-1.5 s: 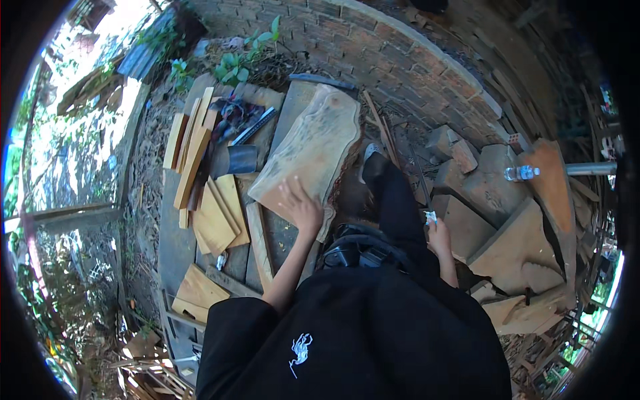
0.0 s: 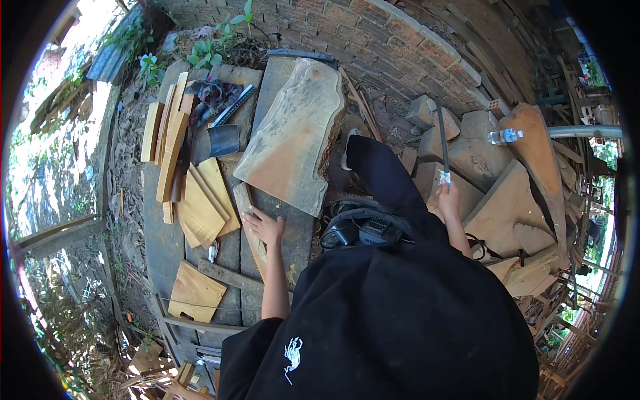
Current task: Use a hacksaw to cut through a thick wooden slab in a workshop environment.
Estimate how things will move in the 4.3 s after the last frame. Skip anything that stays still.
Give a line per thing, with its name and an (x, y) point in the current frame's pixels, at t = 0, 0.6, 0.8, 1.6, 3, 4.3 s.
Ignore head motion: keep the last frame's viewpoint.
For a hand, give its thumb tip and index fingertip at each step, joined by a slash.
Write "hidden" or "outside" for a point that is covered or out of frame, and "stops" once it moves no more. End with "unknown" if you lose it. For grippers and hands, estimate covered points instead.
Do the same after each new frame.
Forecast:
hacksaw blade with wrapped handle: (443, 148) (391, 114) (368, 125) (319, 149) (334, 153) (347, 166)
left hand: (279, 219)/(248, 208) (275, 223)/(248, 211) (273, 229)/(252, 221) (268, 145)/(248, 155) stops
right hand: (442, 181)/(441, 188) (404, 150)/(408, 157) (386, 145)/(391, 147) (346, 159)/(353, 161) (353, 163)/(360, 166) (363, 173)/(365, 173)

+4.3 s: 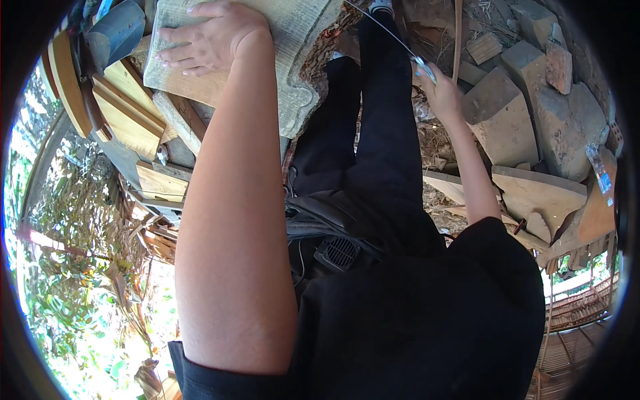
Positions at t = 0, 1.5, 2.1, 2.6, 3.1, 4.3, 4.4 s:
hacksaw blade with wrapped handle: (390, 36) (350, 32) outside outside outside (447, 6) (440, 13)
right hand: (415, 66)/(420, 63) (392, 51)/(402, 40) (452, 8)/(437, 9) (421, 14)/(428, 18) (436, 11)/(433, 16) (376, 27)/(369, 31) (371, 46)/(368, 47)

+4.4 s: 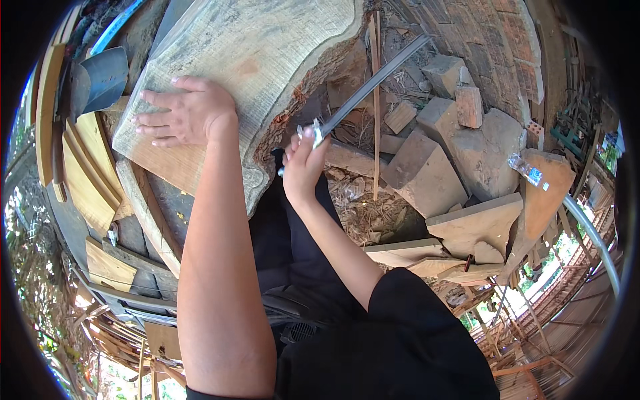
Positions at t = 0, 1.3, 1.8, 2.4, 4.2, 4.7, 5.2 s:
hacksaw blade with wrapped handle: (362, 92) (313, 140) (372, 125) (454, 169) outside hidden hidden
left hand: (176, 79)/(141, 97) (171, 82)/(136, 99) (170, 75)/(136, 94) (170, 90)/(135, 113) unknown
right hand: (308, 130)/(305, 132) (303, 211)/(312, 197) (360, 187)/(353, 182) (431, 198)/(416, 206) outside unknown

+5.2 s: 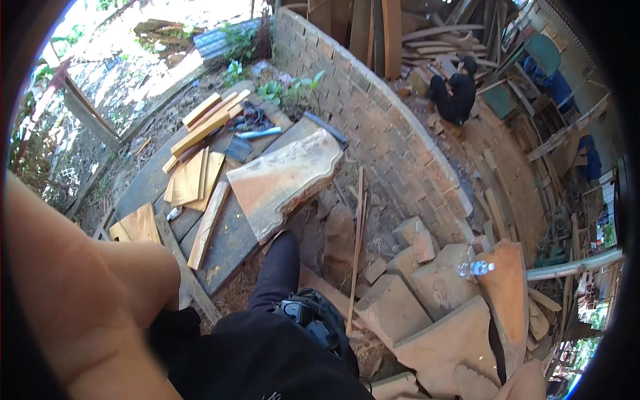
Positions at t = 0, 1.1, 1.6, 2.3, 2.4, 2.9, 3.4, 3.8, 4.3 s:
hacksaw blade with wrapped handle: hidden (302, 198) (306, 199) (321, 214) (315, 193) (314, 195) (334, 270) (308, 201) (313, 204)
left hand: (53, 306)/(31, 120) (252, 188)/(241, 179) (253, 189)/(243, 178) unknown

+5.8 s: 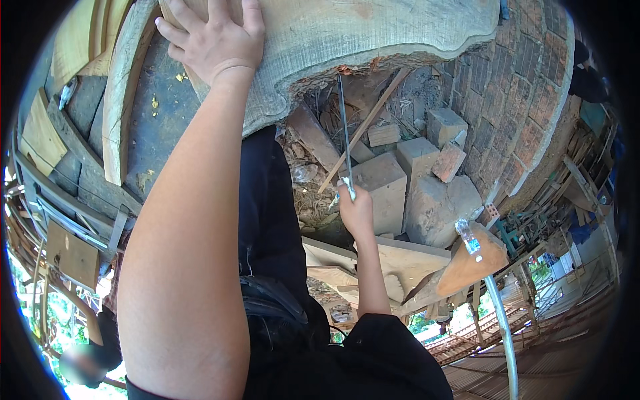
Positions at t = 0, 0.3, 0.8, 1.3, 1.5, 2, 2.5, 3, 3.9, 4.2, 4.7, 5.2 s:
hacksaw blade with wrapped handle: (346, 140) (342, 158) (379, 169) (317, 146) (324, 149) (339, 158) (336, 166) (328, 159) (314, 144) (278, 151) (249, 161) (327, 175)
right hand: (342, 186)/(344, 199) (337, 198)/(338, 207) (332, 203)/(335, 220) (308, 186)/(307, 196) (314, 195)/(312, 206) (328, 199)/(327, 213) (329, 204)/(328, 216) (325, 196)/(324, 208) (304, 189)/(303, 199) (263, 185)/(263, 196) (235, 173)/(231, 185) (301, 197)/(291, 210)

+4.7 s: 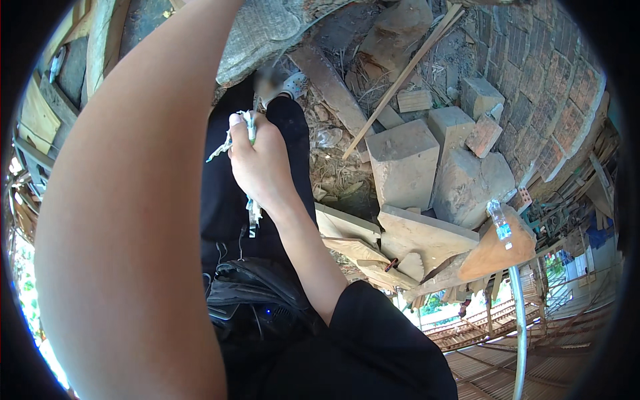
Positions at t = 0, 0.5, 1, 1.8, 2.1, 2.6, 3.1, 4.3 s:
hacksaw blade with wrapped handle: (254, 105) (356, 121) (301, 109) (261, 100) (343, 80) (302, 99) (287, 91) outside
right hand: (236, 119)/(232, 137) (322, 149)/(307, 167) (281, 159)/(275, 159) (251, 120)/(257, 127) (320, 99)/(313, 108) (261, 131)/(251, 137) (250, 132)/(236, 140) (401, 29)/(396, 40)

